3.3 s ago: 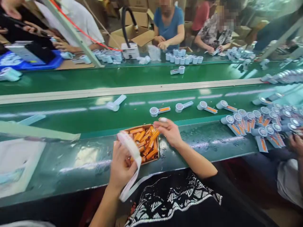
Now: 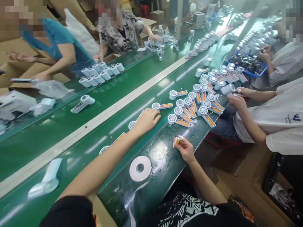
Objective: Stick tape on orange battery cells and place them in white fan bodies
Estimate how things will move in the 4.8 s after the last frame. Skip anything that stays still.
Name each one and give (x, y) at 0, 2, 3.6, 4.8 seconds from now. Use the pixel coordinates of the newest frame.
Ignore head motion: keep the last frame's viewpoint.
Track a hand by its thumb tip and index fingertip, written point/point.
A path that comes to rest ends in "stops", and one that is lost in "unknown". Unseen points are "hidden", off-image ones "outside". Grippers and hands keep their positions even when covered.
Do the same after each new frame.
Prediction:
orange battery cell: (177, 142) (186, 144) (174, 151) hidden
white fan body: (134, 125) (145, 139) (169, 146) (170, 151)
left hand: (160, 117)/(160, 115) (144, 137)/(148, 139) (165, 144)/(167, 144) (170, 146)/(172, 148)
right hand: (175, 147)/(176, 138) (182, 147)/(181, 137) (177, 150)/(178, 143) (172, 152)/(174, 149)

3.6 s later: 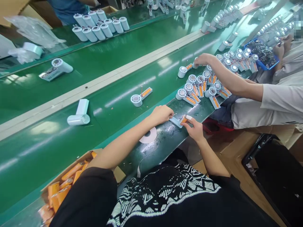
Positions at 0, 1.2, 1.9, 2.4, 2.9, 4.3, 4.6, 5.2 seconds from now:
white tape roll: (148, 134) (148, 134) (148, 134) (148, 134) (148, 134) outside (55, 218) (57, 205)
orange battery cell: (184, 120) hidden hidden (112, 107) hidden (68, 142) stops
orange battery cell: hidden hidden hidden hidden hidden hidden (85, 169) (102, 168)
white fan body: (173, 120) (174, 124) (109, 108) (117, 106) (116, 105) (42, 153) stops
left hand: (170, 117)/(172, 118) (175, 119)/(177, 122) (113, 104)/(117, 106) (118, 101)/(122, 104) (118, 100)/(122, 96) (86, 220)/outside (80, 209)/(82, 194) (82, 197)/(88, 182)
right hand: (182, 123)/(183, 117) (176, 125)/(178, 123) (119, 110)/(120, 109) (125, 103)/(127, 103) (126, 105)/(127, 103) (82, 169)/(79, 171) (71, 171)/(75, 158) (101, 170)/(93, 165)

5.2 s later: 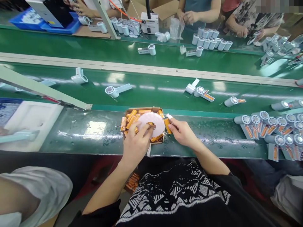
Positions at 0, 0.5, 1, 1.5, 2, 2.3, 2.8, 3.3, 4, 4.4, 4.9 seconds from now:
white tape roll: (151, 125) (157, 120) (162, 123) (163, 129) (153, 119) (153, 119) (153, 119) (153, 119) (153, 119) (153, 119) (149, 122)
orange battery cell: (168, 126) hidden (190, 111) (233, 88) (237, 109) (242, 118) (231, 78) (198, 84) hidden hidden hidden
white fan body: (192, 87) (192, 87) (192, 87) (192, 87) (192, 87) (211, 84) (192, 89) (192, 87) (189, 87) (195, 86) (195, 87)
left hand: (146, 133)/(154, 127) (160, 128)/(160, 123) (169, 124)/(163, 123) (168, 135)/(163, 130) (194, 94)/(190, 91) (202, 94)/(200, 92) (180, 94)/(179, 95) (185, 90)/(185, 91) (181, 97)/(186, 88) (184, 92)/(190, 91) (149, 125)/(150, 116)
right hand: (168, 127)/(163, 120) (170, 121)/(171, 117) (180, 109)/(179, 108) (216, 94)/(225, 88) (220, 119)/(224, 117) (228, 127)/(229, 125) (204, 93)/(205, 90) (189, 94)/(188, 94) (188, 94)/(188, 95) (189, 97)/(190, 97) (196, 92)/(192, 92)

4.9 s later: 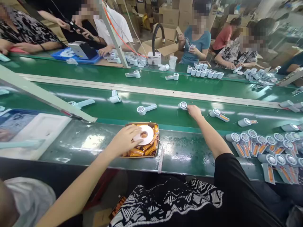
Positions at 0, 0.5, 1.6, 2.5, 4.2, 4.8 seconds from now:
white tape roll: (144, 134) (134, 143) (129, 145) (141, 136) (139, 141) (140, 138)
orange battery cell: hidden hidden (127, 143) (143, 133) (185, 105) (179, 108)
white fan body: (185, 107) (203, 106) stops
white fan body: (146, 109) (146, 109) (146, 109) (146, 109) (173, 106) (172, 106)
left hand: (145, 138)/(146, 130) (134, 150)/(139, 143) (130, 152)/(134, 145) (143, 143)/(145, 136) (171, 108)/(171, 109) (165, 106)/(164, 107)
right hand: (189, 110)/(186, 110) (171, 124)/(170, 119) (143, 147)/(145, 145) (153, 132)/(155, 127) (187, 109)/(188, 107) unknown

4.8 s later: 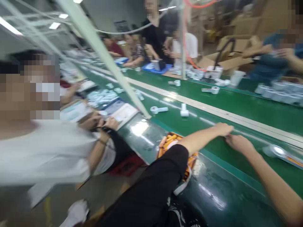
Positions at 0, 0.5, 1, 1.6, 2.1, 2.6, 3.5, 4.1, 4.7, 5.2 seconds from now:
white tape roll: (172, 151) (174, 149) (156, 138) (171, 154) (173, 156) (178, 150) (181, 148) stops
orange battery cell: (232, 142) (224, 141) outside stops
orange battery cell: hidden hidden hidden (152, 162) (166, 170) (151, 197) outside (299, 189) (269, 140) (261, 150)
white fan body: (220, 133) (219, 134) (286, 171) stops
white fan body: (184, 110) (184, 110) (184, 110) (184, 110) (184, 110) (184, 110) (197, 116) (219, 131) (227, 134) (227, 133)
left hand: (208, 128)/(207, 129) (169, 160)/(177, 153) (156, 149)/(156, 141) (162, 161)/(170, 158) (167, 163)/(174, 160) (183, 161)/(182, 152) (198, 126)/(198, 118) (203, 127)/(210, 128) (213, 132)/(212, 132) (222, 129)/(221, 128)

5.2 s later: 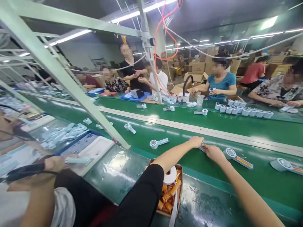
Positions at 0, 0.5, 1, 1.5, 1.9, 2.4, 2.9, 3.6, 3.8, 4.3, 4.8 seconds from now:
white tape roll: (169, 174) (169, 174) (164, 167) (146, 169) (144, 173) (152, 178) (152, 176) (156, 180) (158, 178) (166, 178) (160, 176)
orange battery cell: (215, 157) (206, 172) (191, 195) stops
orange battery cell: hidden hidden hidden hidden hidden (176, 169) (172, 172) (174, 174) (171, 174) (186, 171) (222, 176)
white fan body: (202, 147) (201, 150) (184, 190) stops
left hand: (202, 143)/(202, 143) (190, 160)/(190, 156) (164, 182)/(168, 171) (149, 178)/(148, 168) (147, 184)/(148, 172) (151, 190)/(154, 178) (148, 185)/(156, 178) (152, 188)/(161, 181) (154, 187)/(163, 180) (175, 186)/(171, 176) (165, 185)/(164, 172)
right hand: (205, 149)/(202, 148) (205, 149)/(203, 151) (187, 169)/(185, 162) (166, 212)/(171, 216) (176, 178)/(176, 177) (173, 173)/(174, 172) (167, 176)/(167, 167) (168, 177)/(170, 171) (164, 182)/(171, 179) (180, 174)/(186, 166) (221, 176)/(228, 167)

